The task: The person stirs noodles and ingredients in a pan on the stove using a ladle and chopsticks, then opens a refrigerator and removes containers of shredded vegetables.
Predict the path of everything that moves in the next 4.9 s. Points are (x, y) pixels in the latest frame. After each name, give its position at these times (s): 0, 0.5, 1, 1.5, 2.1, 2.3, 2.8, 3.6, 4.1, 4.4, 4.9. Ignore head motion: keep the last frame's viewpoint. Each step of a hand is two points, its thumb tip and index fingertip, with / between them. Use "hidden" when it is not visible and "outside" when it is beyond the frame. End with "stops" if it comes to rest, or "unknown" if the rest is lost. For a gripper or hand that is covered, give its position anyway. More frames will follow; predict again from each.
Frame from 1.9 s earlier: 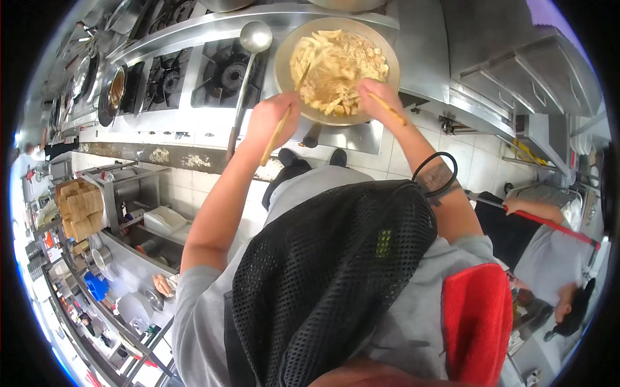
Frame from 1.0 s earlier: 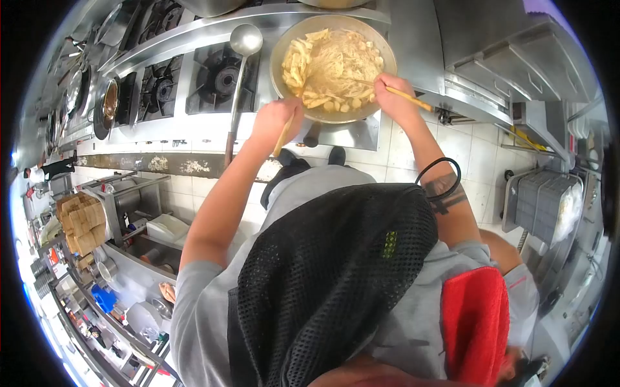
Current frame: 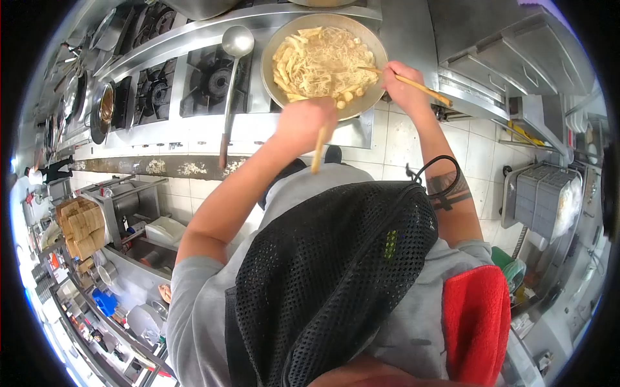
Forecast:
long wooden chopstick: (324, 126) (326, 115) (307, 115) (302, 113) (302, 113) (333, 119) (304, 128) (279, 130) (280, 114) (290, 97) (286, 111)
long wooden chopstick: (403, 79) (386, 84) (356, 104) (364, 93) (394, 82) (374, 87) (346, 83) (367, 83) (384, 70) (375, 76) (392, 83)
left hand: (329, 113)/(325, 114) (333, 107)/(327, 106) (312, 104)/(310, 103) (305, 111)/(303, 109) (310, 109)/(307, 110) (338, 111)/(334, 112) (308, 122)/(308, 117) (283, 121)/(285, 115) (289, 100)/(291, 93) (298, 90)/(298, 89) (292, 106)/(286, 108)
right hand: (385, 69)/(384, 74) (363, 69)/(362, 73) (340, 90)/(341, 92) (347, 83)/(350, 88) (382, 73)/(384, 76) (354, 76)/(355, 80) (326, 76)/(328, 79) (352, 74)/(352, 78) (362, 57)/(361, 60) (358, 67)/(361, 70) (376, 73)/(377, 76)

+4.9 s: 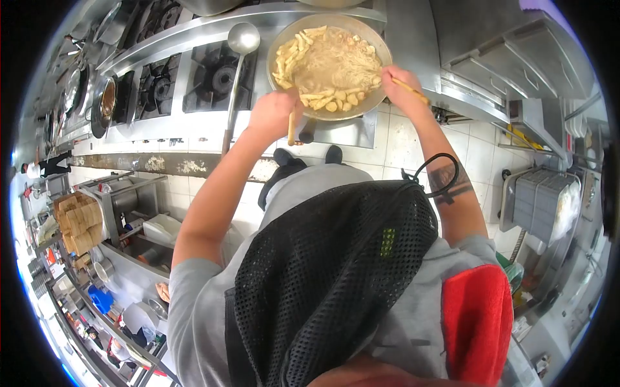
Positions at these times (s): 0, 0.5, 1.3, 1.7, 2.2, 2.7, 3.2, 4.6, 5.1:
long wooden chopstick: (293, 106) (311, 120) (285, 108) (299, 130) (268, 106) (279, 115) (268, 116) (314, 125) (322, 128)
long wooden chopstick: (397, 82) (403, 81) (364, 95) (406, 75) (377, 58) (400, 84) (372, 59) (422, 83) (416, 82)
left hand: (298, 102)/(292, 104) (319, 108)/(314, 110) (296, 98)/(298, 97) (306, 122)/(310, 118) (275, 94)/(276, 95) (288, 106)/(290, 104) (278, 103)/(281, 98) (320, 120)/(314, 122) (334, 115)/(326, 117)
right hand: (382, 72)/(383, 75) (383, 69)/(382, 70) (346, 91)/(345, 95) (384, 75)/(383, 83) (351, 52)/(345, 54) (382, 73)/(382, 79) (348, 52)/(343, 55) (401, 72)/(396, 74) (396, 72)/(391, 77)

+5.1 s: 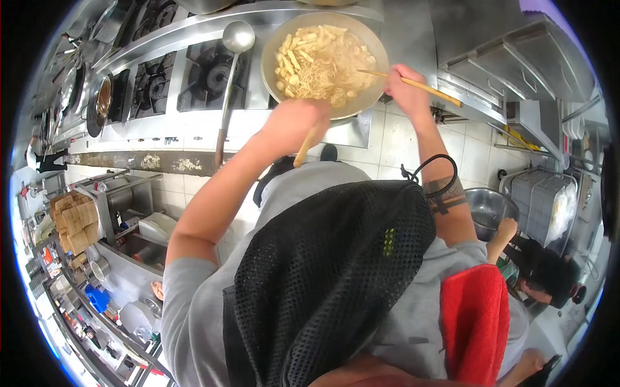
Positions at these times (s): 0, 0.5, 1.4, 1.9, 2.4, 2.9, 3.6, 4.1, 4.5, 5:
long wooden chopstick: (314, 130) (301, 128) (282, 141) (301, 119) (303, 111) (296, 111) (291, 126) (280, 130) (284, 128) (312, 107)
long wooden chopstick: (411, 82) (384, 87) (377, 100) (392, 83) (386, 76) (403, 93) (366, 100) (352, 106) (372, 106) (382, 86)
left hand: (326, 116)/(318, 118) (311, 118)/(309, 118) (295, 124)/(292, 126) (310, 111)/(311, 107) (311, 104)/(312, 98) (307, 108)/(309, 105) (298, 116)/(300, 111) (288, 120)/(289, 114) (292, 119)/(296, 114) (313, 104)/(316, 100)
right hand: (390, 72)/(386, 77) (360, 76)/(359, 79) (356, 87)/(356, 88) (375, 66)/(374, 69) (366, 61)/(366, 64) (384, 84)/(379, 87) (342, 87)/(339, 91) (329, 92)/(330, 96) (347, 89)/(345, 93) (364, 72)/(360, 75)

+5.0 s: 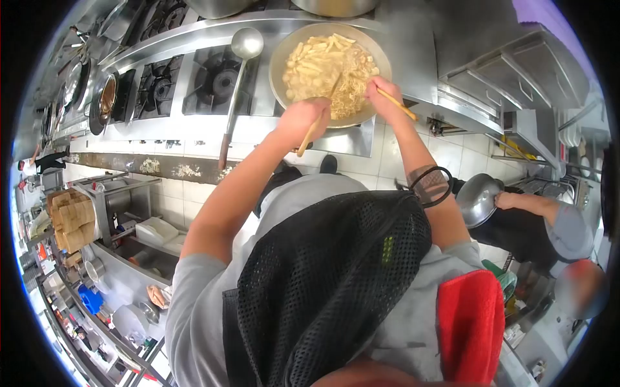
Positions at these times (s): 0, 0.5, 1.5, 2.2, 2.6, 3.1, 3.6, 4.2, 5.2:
long wooden chopstick: (321, 113) (315, 119) (288, 129) (300, 131) (314, 134) (325, 126) (289, 133) (312, 138) (278, 141)
long wooden chopstick: (387, 96) (398, 104) (405, 107) (361, 108) (405, 100) (408, 115) (418, 110) (397, 117) (398, 100)
left hand: (322, 110)/(325, 107) (318, 116)/(316, 118) (300, 120)/(302, 117) (307, 120)/(309, 118) (323, 120)/(326, 117) (335, 119)/(336, 117) (297, 124)/(295, 126) (321, 125)/(323, 122) (289, 132)/(291, 126)
right hand: (370, 82)/(366, 84) (381, 93)/(379, 95) (387, 94)/(385, 94) (339, 97)/(338, 101) (390, 83)/(387, 84) (388, 104)/(381, 107) (399, 94)/(397, 94) (374, 100)/(371, 103) (379, 86)/(376, 88)

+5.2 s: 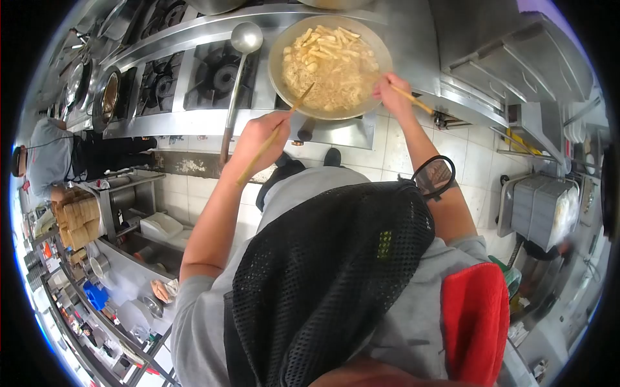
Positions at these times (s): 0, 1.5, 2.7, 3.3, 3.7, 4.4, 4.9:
long wooden chopstick: (275, 133) (312, 179) (391, 219) (386, 210) (347, 195) (165, 179) (111, 103)
long wooden chopstick: (399, 91) (332, 175) (394, 221) (388, 209) (350, 194) (166, 178) (112, 101)
black gas valve handle: hidden (241, 210) (273, 150) (266, 133) (272, 149) hidden hidden
left hand: (287, 123)/(288, 117) (318, 225)/(322, 201) (267, 143)/(256, 140) (266, 140)/(260, 137) (292, 170)/(286, 165) (189, 221)/(198, 219) (141, 185)/(151, 187)
right hand: (380, 77)/(376, 79) (322, 169)/(323, 154) (387, 235)/(385, 237) (385, 242)/(385, 246) (352, 222)/(358, 227) (191, 208)/(193, 209) (117, 118)/(118, 123)

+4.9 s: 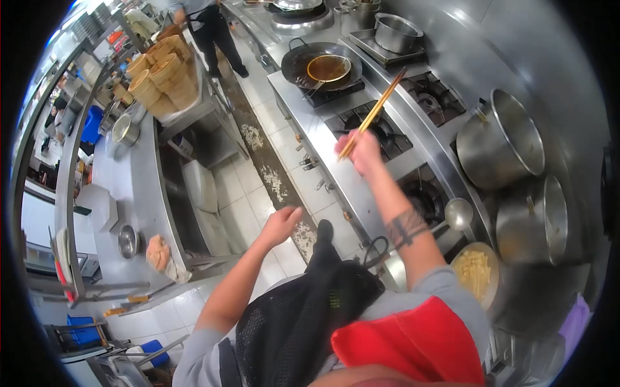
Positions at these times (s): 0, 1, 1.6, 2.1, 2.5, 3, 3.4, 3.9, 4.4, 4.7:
long steel ladle with wooden handle: (430, 230) (430, 230) (430, 230) (415, 230) (454, 250) (477, 317) (459, 319) (473, 322) (481, 330) (475, 339)
left hand: (301, 211)/(299, 218) (241, 213)/(283, 210) (152, 348)/(217, 362) outside unknown
right hand: (356, 130)/(351, 134) (308, 163)/(310, 164) (339, 323)/(348, 318) (373, 255)/(372, 259) (403, 302)/(408, 302) (464, 367)/(477, 359) (456, 363)/(464, 356) (464, 372)/(470, 364) (473, 381)/(482, 374) outside

